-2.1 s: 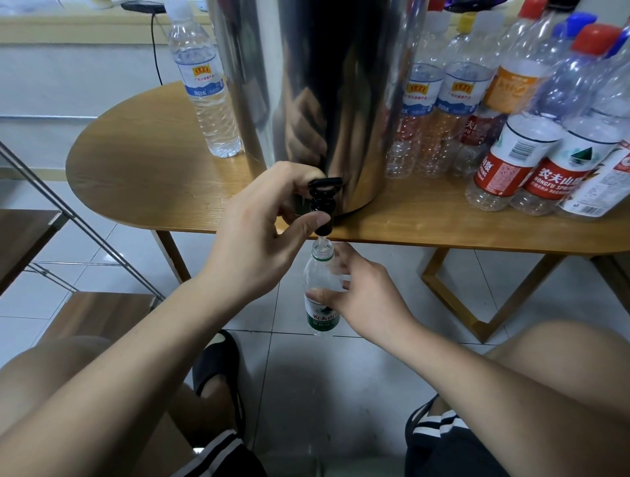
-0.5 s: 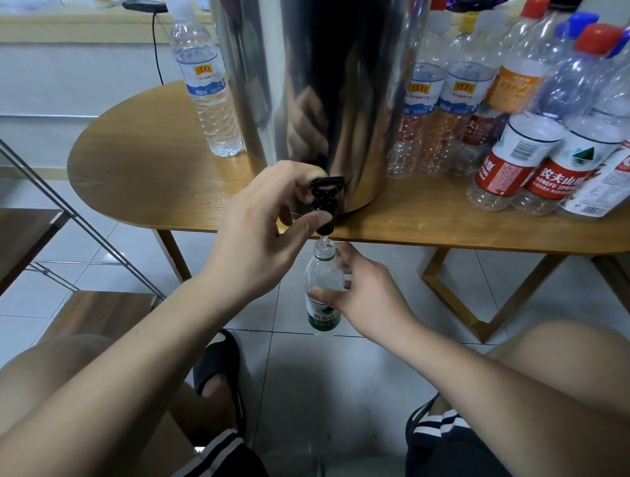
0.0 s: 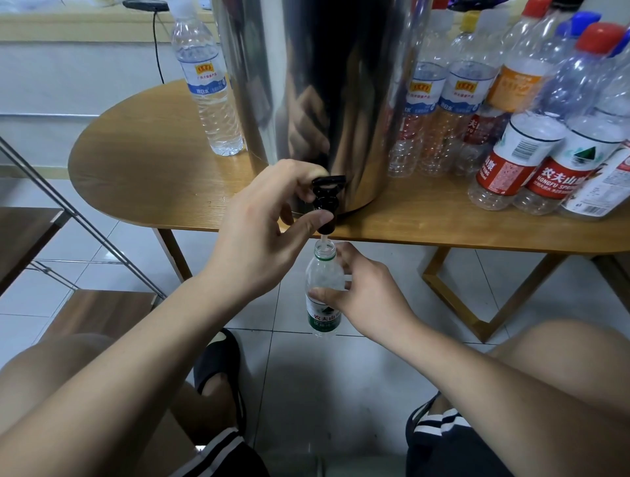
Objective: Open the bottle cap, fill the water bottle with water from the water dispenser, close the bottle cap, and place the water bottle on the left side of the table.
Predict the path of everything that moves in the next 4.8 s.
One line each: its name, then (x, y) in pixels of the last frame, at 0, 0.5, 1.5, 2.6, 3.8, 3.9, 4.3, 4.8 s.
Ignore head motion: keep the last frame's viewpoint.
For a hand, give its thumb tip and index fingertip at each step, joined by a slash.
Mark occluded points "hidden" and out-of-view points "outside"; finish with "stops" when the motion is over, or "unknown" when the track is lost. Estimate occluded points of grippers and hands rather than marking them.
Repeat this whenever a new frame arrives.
left hand: (324, 212)/(321, 191) (323, 214)/(320, 191) (322, 213)/(319, 191) (324, 216)/(315, 171) (317, 210)/(305, 163) (323, 213)/(312, 163) (321, 213)/(312, 173) (287, 187)/(281, 164)

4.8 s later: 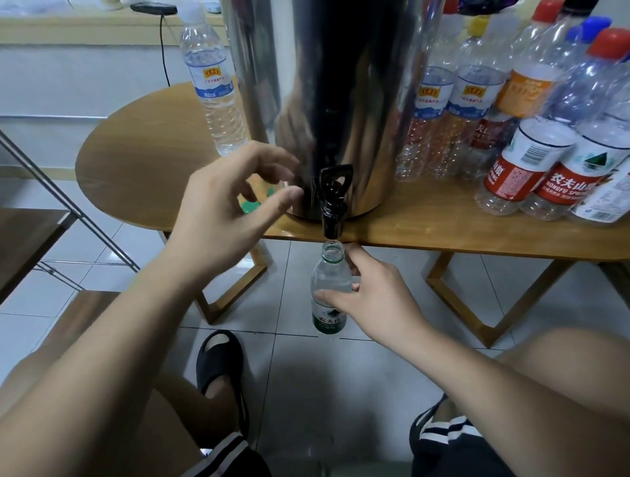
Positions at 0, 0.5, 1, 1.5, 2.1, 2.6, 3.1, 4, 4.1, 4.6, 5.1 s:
clear bottle with green and white label: (331, 294) (333, 298) (337, 313) (331, 325) (331, 322) (334, 320) (343, 310) (317, 274) (291, 253) (177, 124) (162, 93)
green bottle cap: (250, 207) (251, 210) (317, 260) (327, 282) (325, 279) (328, 279) (346, 269) (355, 239) (307, 198) (146, 39) (122, 9)
left hand: (295, 192)/(289, 168) (260, 218)/(263, 202) (326, 270)/(321, 251) (340, 298)/(334, 276) (335, 291)/(331, 273) (344, 293)/(318, 274) (337, 281)/(332, 260) (310, 317)/(305, 267) (294, 296)/(288, 244) (210, 151)/(180, 121) (196, 135)/(153, 104)
right hand: (316, 292)/(332, 257) (320, 298)/(332, 261) (321, 314)/(330, 272) (314, 328)/(328, 302) (313, 326)/(327, 298) (318, 326)/(333, 301) (328, 314)/(336, 276) (338, 310)/(343, 246) (342, 300)/(347, 241) (344, 295)/(340, 262) (345, 292)/(343, 269)

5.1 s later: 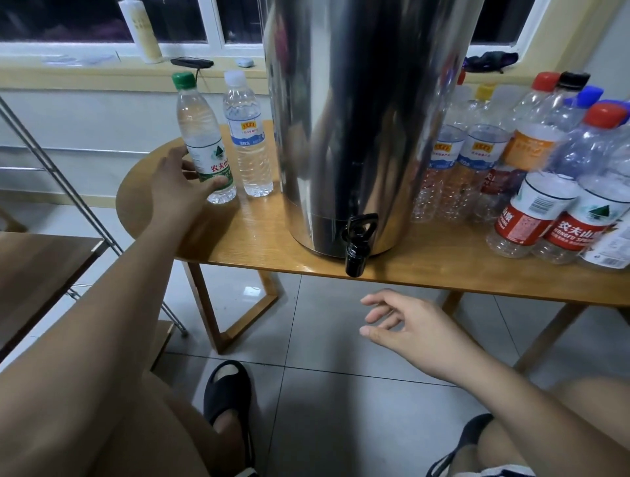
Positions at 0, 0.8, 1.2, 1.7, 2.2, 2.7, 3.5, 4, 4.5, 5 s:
clear bottle with red and white label: (546, 194) (546, 194) (546, 194) (544, 191) (480, 217) (384, 319) (375, 373) (379, 372) (383, 366) (377, 351)
red bottle cap: (604, 115) (604, 115) (604, 115) (595, 118) (536, 137) (395, 266) (353, 322) (343, 319) (348, 316) (298, 259)
left hand: (229, 177)/(194, 150) (278, 245)/(264, 222) (309, 273)/(302, 260) (307, 273)/(303, 261) (307, 274)/(305, 262) (315, 277)/(313, 269) (346, 337)/(360, 310) (361, 322)/(335, 323) (343, 327)/(358, 305) (310, 269)/(305, 254)
right hand: (364, 328)/(362, 305) (448, 237)/(454, 225) (592, 132)/(623, 101) (545, 156)/(601, 119) (478, 196)/(512, 172) (373, 316)/(405, 297) (350, 366)/(358, 328) (349, 370)/(352, 322) (348, 359)/(357, 311) (353, 341)/(367, 304)

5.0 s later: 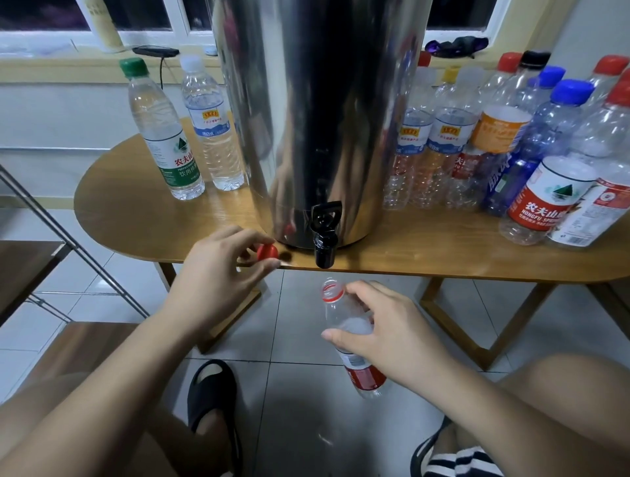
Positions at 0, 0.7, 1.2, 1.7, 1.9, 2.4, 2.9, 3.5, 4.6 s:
clear bottle with red and white label: (353, 341) (346, 332) (337, 325) (334, 323) (333, 325) (330, 323) (328, 321) stops
red bottle cap: (267, 253) (249, 252) hidden hidden hidden hidden hidden hidden hidden
left hand: (280, 263)/(275, 247) (285, 258)/(278, 233) (325, 265)/(320, 208) (323, 256)/(320, 218) stops
right hand: (327, 333)/(340, 295) (323, 320)/(340, 292) (314, 315)/(332, 284) (313, 315)/(334, 286) (311, 315)/(331, 285) (309, 317)/(328, 284) (309, 317)/(326, 280) (308, 317)/(323, 275) (310, 315)/(322, 277)

